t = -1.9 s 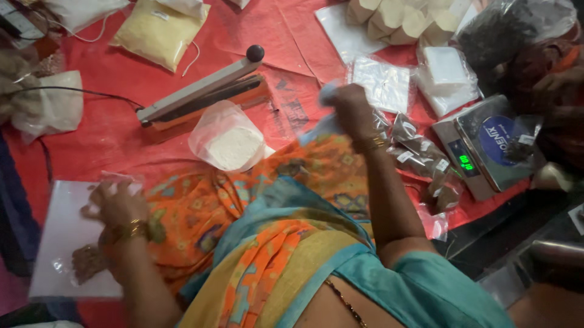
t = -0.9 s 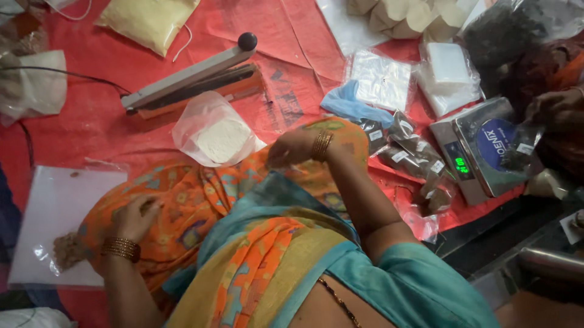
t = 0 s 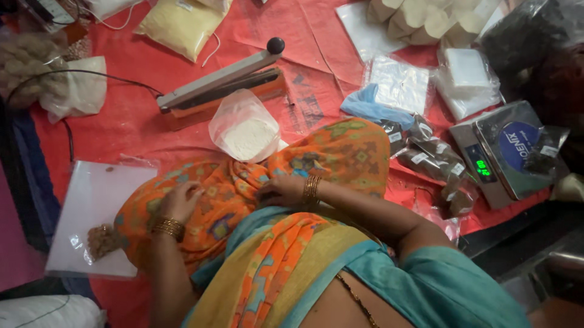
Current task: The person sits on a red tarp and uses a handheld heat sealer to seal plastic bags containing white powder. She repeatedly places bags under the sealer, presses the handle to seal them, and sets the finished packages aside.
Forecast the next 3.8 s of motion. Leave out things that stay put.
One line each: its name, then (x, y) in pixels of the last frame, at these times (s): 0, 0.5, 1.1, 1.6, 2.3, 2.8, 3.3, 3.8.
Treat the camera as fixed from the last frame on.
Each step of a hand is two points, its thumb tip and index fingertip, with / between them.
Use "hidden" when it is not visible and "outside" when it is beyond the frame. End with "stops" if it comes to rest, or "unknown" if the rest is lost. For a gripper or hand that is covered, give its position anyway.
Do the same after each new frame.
clear bag of white powder: (246, 130) (246, 130) (246, 130) (239, 120) (246, 122) (248, 126) (240, 122) (245, 122)
left hand: (201, 191)/(196, 186) (219, 192)/(215, 185) (219, 192)/(214, 185) (224, 146)/(213, 124) (226, 132)/(226, 121) (210, 129)/(213, 129) (203, 122)/(207, 124) (222, 127)/(225, 126)
right hand: (265, 206)/(262, 204) (259, 210)/(257, 208) (269, 192)/(267, 191) (273, 139)/(269, 106) (265, 126)/(261, 124) (282, 119)/(279, 120) (279, 105)/(276, 105) (280, 107)/(279, 105)

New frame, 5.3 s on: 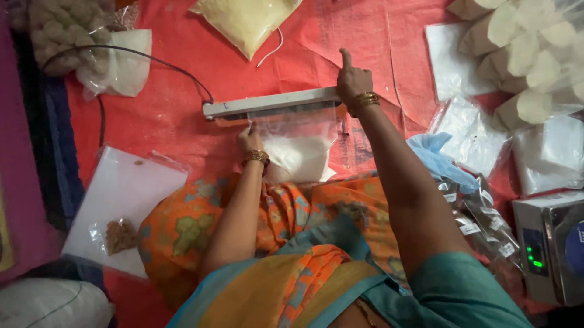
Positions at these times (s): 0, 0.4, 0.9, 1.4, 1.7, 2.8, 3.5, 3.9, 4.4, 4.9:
clear bag of white powder: (296, 150) (305, 153) (305, 153) (305, 153) (305, 153) (301, 154) (311, 153) (306, 158) (304, 159) (299, 160)
orange and grey heat sealer: (276, 106) (276, 109) (281, 109) (286, 109) (283, 109) (289, 109) (289, 109) (287, 115) (282, 114) (281, 103)
left hand: (255, 118)/(259, 130) (245, 132)/(247, 138) (244, 144)/(245, 138) (249, 139)/(250, 137) (254, 138)/(253, 134) (262, 140)/(266, 140) (264, 141)/(268, 139) (265, 143)/(266, 140) (260, 144)/(263, 143) (268, 145)/(272, 145)
right hand: (342, 72)/(344, 49) (348, 78)/(348, 58) (354, 77)/(351, 67) (356, 78)/(353, 70) (354, 78)/(351, 71) (323, 104)/(316, 91) (264, 145)/(260, 130) (351, 89)/(349, 81) (352, 84)/(352, 81) (349, 130)/(362, 120)

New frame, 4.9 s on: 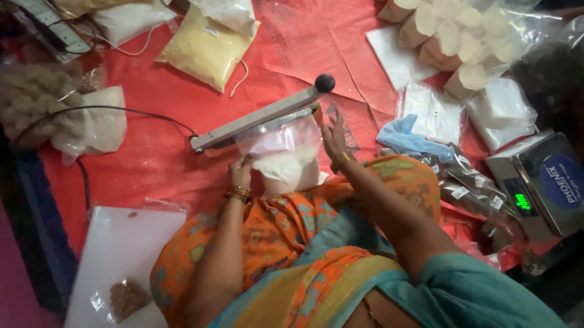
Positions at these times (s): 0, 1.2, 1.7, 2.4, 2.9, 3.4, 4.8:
clear bag of white powder: (285, 162) (254, 160) outside hidden hidden hidden hidden
left hand: (252, 156)/(256, 155) (145, 136)/(150, 130) (158, 140)/(164, 138) (159, 158)/(160, 159) (209, 186)/(203, 188) (218, 181)/(211, 185) (299, 187)/(283, 197)
right hand: (323, 122)/(332, 111) (237, 140)/(222, 148) outside (370, 168)/(371, 153) (407, 166)/(420, 152) (412, 185)/(426, 168) (396, 220)/(378, 219)

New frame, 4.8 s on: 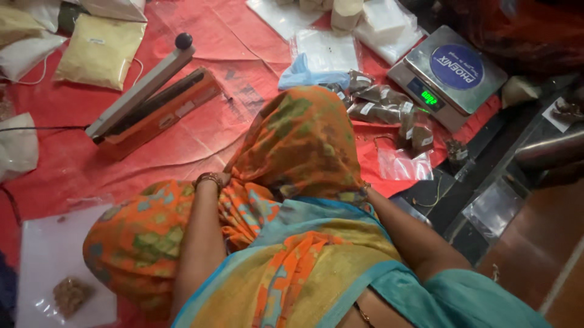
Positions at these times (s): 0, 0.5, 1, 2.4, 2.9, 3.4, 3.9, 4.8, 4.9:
left hand: (234, 163)/(226, 180) (238, 164)/(233, 179) (244, 157)/(245, 165) (256, 151)/(255, 139) (329, 193)/(337, 181) (327, 191)/(337, 178) (326, 193)/(336, 181) (324, 210)/(336, 197) (325, 209)/(336, 197)
right hand: (332, 163)/(319, 170) (329, 161)/(317, 168) (330, 166)/(318, 172) (325, 174)/(315, 178) (327, 168)/(316, 171) (334, 165)/(324, 168) (330, 143)/(320, 147) (366, 124)/(382, 103) (375, 122)/(395, 101)

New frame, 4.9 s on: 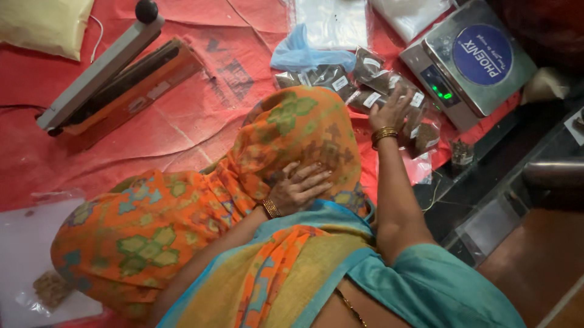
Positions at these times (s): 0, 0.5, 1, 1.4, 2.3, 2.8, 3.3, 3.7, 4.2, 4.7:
small packet of brown spice: hidden hidden hidden (373, 53) (189, 111) (179, 96) (191, 105) (192, 97) (194, 89) (192, 94)
small packet of brown spice: hidden hidden hidden (389, 63) (201, 107) (197, 83) (205, 90) (203, 93) (200, 97) (200, 97)
small packet of brown spice: hidden hidden hidden (387, 75) (202, 120) (184, 129) stops
left hand: (316, 205)/(328, 193) (316, 204)/(327, 191) (316, 203)/(326, 189) (316, 201)/(325, 186) (192, 119)/(175, 93) (193, 102)/(182, 93) (188, 100)/(188, 95) (187, 94)/(185, 87) (179, 86)/(179, 84) (185, 87)/(181, 92)
right hand: (374, 105)/(398, 84) (369, 90)/(390, 71) (389, 80)/(391, 78) (400, 39)/(396, 37) (188, 87)/(186, 85) (206, 83)/(205, 80) (212, 97)/(202, 78) (195, 90)/(194, 92) (203, 76)/(200, 77) (195, 84)/(195, 86)

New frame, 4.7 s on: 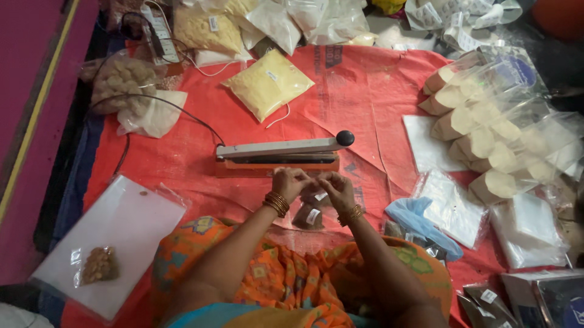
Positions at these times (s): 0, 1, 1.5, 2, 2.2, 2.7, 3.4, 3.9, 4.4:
orange and grey heat sealer: (278, 158) (278, 158) (278, 158) (278, 158) (276, 160) (275, 162) (270, 157) (251, 155) (251, 155)
small packet of brown spice: (313, 186) (317, 189) (306, 198) (294, 176) (297, 180) (298, 180) (298, 180) (295, 175) (307, 188)
left hand: (313, 179)/(307, 180) (311, 180)/(314, 180) (298, 180)/(299, 181) (279, 164)/(281, 176) (282, 164)/(285, 174) (284, 165)/(288, 172) (283, 163)/(286, 171) (284, 160)/(288, 164) (302, 183)/(305, 180)
right hand: (320, 181)/(319, 182) (331, 171)/(326, 173) (327, 174)/(327, 172) (349, 146)/(353, 139) (337, 130)/(337, 127) (339, 137)/(336, 132) (338, 134)/(333, 131) (340, 158)/(356, 138) (318, 184)/(319, 177)

